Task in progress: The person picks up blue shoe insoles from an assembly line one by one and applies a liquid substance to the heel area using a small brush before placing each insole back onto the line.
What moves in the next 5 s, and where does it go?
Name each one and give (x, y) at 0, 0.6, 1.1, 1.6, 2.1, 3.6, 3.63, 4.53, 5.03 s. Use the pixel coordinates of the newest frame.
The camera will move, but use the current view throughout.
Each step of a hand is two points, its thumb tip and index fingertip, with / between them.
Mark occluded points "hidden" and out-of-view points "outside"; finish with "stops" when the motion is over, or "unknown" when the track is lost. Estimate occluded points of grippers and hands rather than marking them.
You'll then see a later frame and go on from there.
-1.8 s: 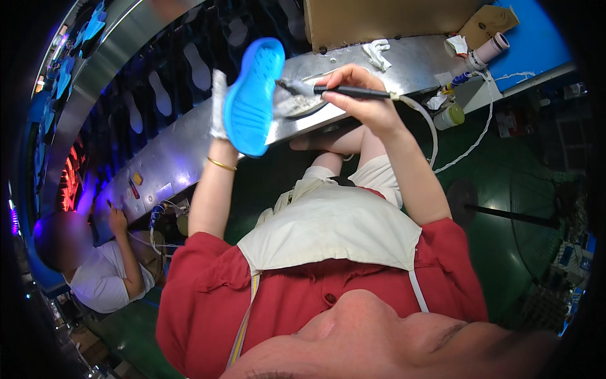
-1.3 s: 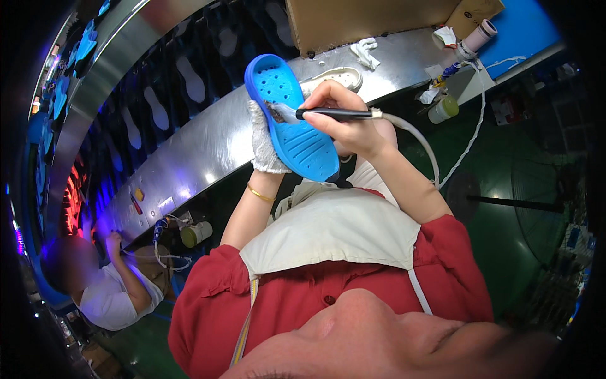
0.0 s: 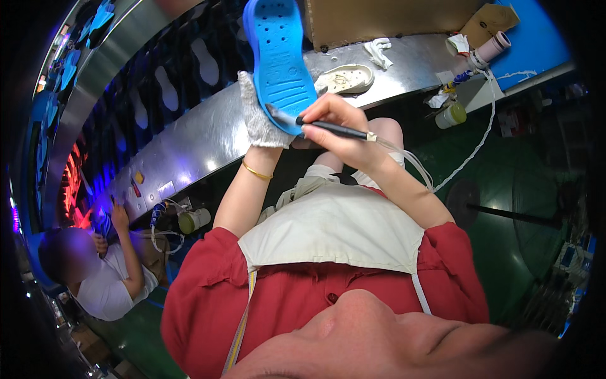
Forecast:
blue shoe insole: (281, 64) (273, 47) (271, 46) (306, 73) (311, 84) (243, 52) (231, 37) outside hidden
blue shoe insole: (101, 19) (101, 19) (101, 19) (101, 19) (101, 19) (101, 19) (101, 19) (97, 22) (231, 174)
black-handled brush with hose: (324, 126) (328, 115) (330, 114) (329, 102) (338, 96) (369, 77) (368, 74) (353, 91) (349, 99)
left hand: (239, 79)/(282, 61) (223, 67)/(278, 42) (221, 52)/(273, 37) (273, 46)/(297, 61) (292, 55)/(309, 74) (183, 58)/(254, 39) (167, 48)/(251, 25) (111, 23)/(99, 24) (174, 79)/(201, 112)
right hand: (310, 125)/(313, 117) (313, 123)/(313, 115) (320, 124)/(318, 116) (322, 119)/(317, 115) (339, 113)/(334, 108) (360, 89)/(357, 81) (361, 86)/(359, 79) (342, 96)/(342, 89) (334, 101)/(342, 89)

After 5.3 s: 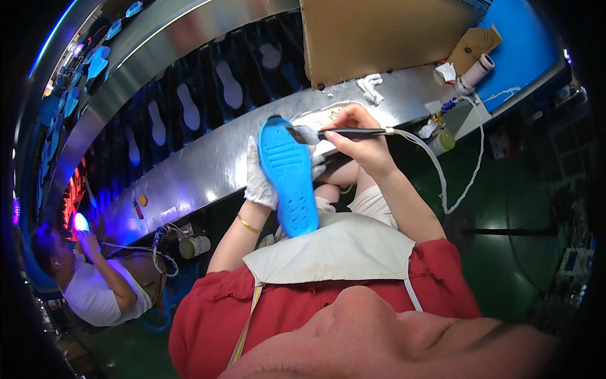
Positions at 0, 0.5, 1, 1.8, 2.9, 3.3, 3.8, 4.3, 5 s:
blue shoe insole: (288, 176) (301, 162) (292, 171) (251, 126) (287, 106) (284, 118) (264, 101) (291, 165) (294, 149)
black-handled brush with hose: (341, 133) (327, 137) (317, 180) (317, 152) (325, 144) (318, 138) (333, 127) (334, 136) (321, 156)
left hand: (257, 139)/(296, 134) (263, 137)/(288, 127) (248, 137)/(285, 132) (232, 129)/(269, 104) (258, 95)/(290, 84) (278, 87)/(297, 107) (238, 83)/(266, 86) (256, 132)/(292, 123) (252, 121)/(284, 113)
right hand: (329, 139)/(337, 125) (314, 141)/(322, 120) (306, 183)/(308, 171) (307, 159)/(307, 152) (322, 160)/(317, 156) (314, 149)/(312, 146) (326, 142)/(326, 138) (321, 139)/(325, 130) (309, 159)/(311, 149)

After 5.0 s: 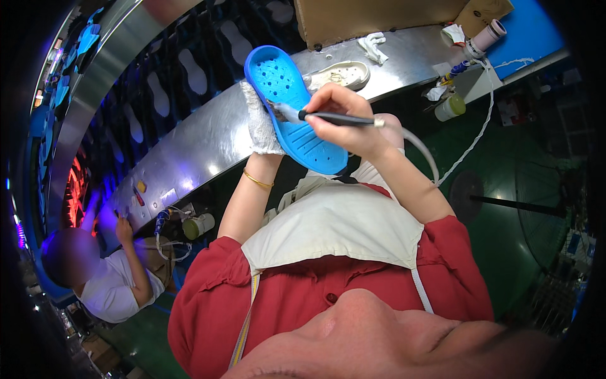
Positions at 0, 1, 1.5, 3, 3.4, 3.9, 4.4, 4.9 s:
blue shoe insole: (294, 112) (272, 71) (254, 65) (286, 59) (300, 82) (300, 86) (279, 84) (267, 82)
black-handled brush with hose: (324, 117) (313, 123) (318, 107) (309, 117) (319, 107) (328, 92) (339, 98) (304, 115)
left hand: (246, 85)/(281, 75) (233, 86)/(271, 65) (206, 89)/(253, 50) (243, 49)/(281, 54) (274, 56)/(300, 68) (269, 63)/(306, 75) (239, 75)/(284, 73) (223, 90)/(269, 77)
right hand: (310, 121)/(312, 110) (301, 128)/(303, 121) (307, 108)/(307, 102) (305, 125)/(298, 120) (318, 123)/(312, 120) (320, 102)/(318, 94) (333, 104)/(332, 101) (296, 120)/(295, 112)

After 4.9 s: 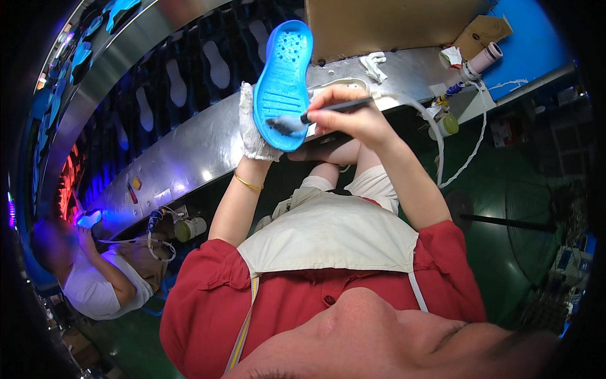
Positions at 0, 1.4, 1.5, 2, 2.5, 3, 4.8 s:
blue shoe insole: (284, 85) (251, 101) (246, 105) (252, 109) (251, 107) (252, 105) outside
black-handled brush with hose: (324, 113) (325, 101) (319, 105) stops
left hand: (242, 87)/(287, 80) (228, 103)/(248, 93) (222, 110)/(244, 98) (235, 111)/(249, 103) (237, 107)/(249, 101) (237, 107)/(247, 98) outside
right hand: (314, 119)/(313, 113) (319, 96)/(319, 98) (308, 98)/(313, 104) (293, 139)/(298, 140) (287, 148)/(293, 144) (287, 150)/(292, 146) (316, 126)/(308, 126)

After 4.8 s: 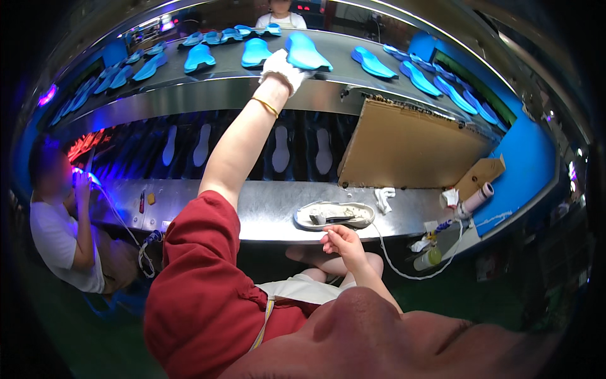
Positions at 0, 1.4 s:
left hand: (316, 77)/(316, 64) (223, 68)/(220, 60)
right hand: (330, 232)/(323, 230) (349, 222)/(346, 227)

